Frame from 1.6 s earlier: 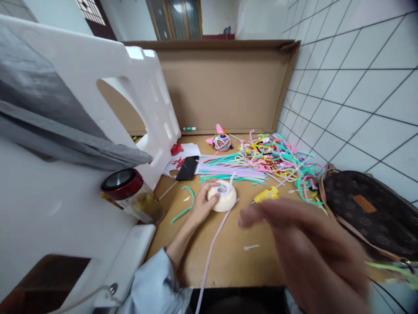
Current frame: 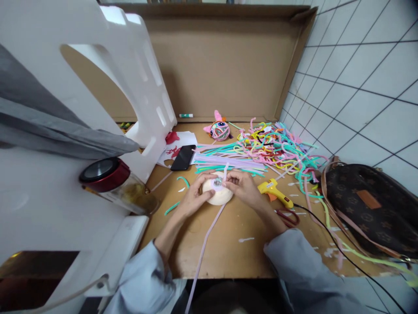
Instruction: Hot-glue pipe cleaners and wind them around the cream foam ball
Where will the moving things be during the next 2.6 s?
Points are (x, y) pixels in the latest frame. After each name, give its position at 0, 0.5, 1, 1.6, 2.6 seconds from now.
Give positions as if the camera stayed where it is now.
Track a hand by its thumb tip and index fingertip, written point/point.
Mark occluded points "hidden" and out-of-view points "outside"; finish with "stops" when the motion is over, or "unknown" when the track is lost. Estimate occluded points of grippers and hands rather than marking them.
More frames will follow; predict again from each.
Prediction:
right hand: (222, 184)/(226, 187) (221, 185)/(225, 185) (220, 184)/(224, 183) (220, 178)/(224, 177) (221, 178)/(227, 176)

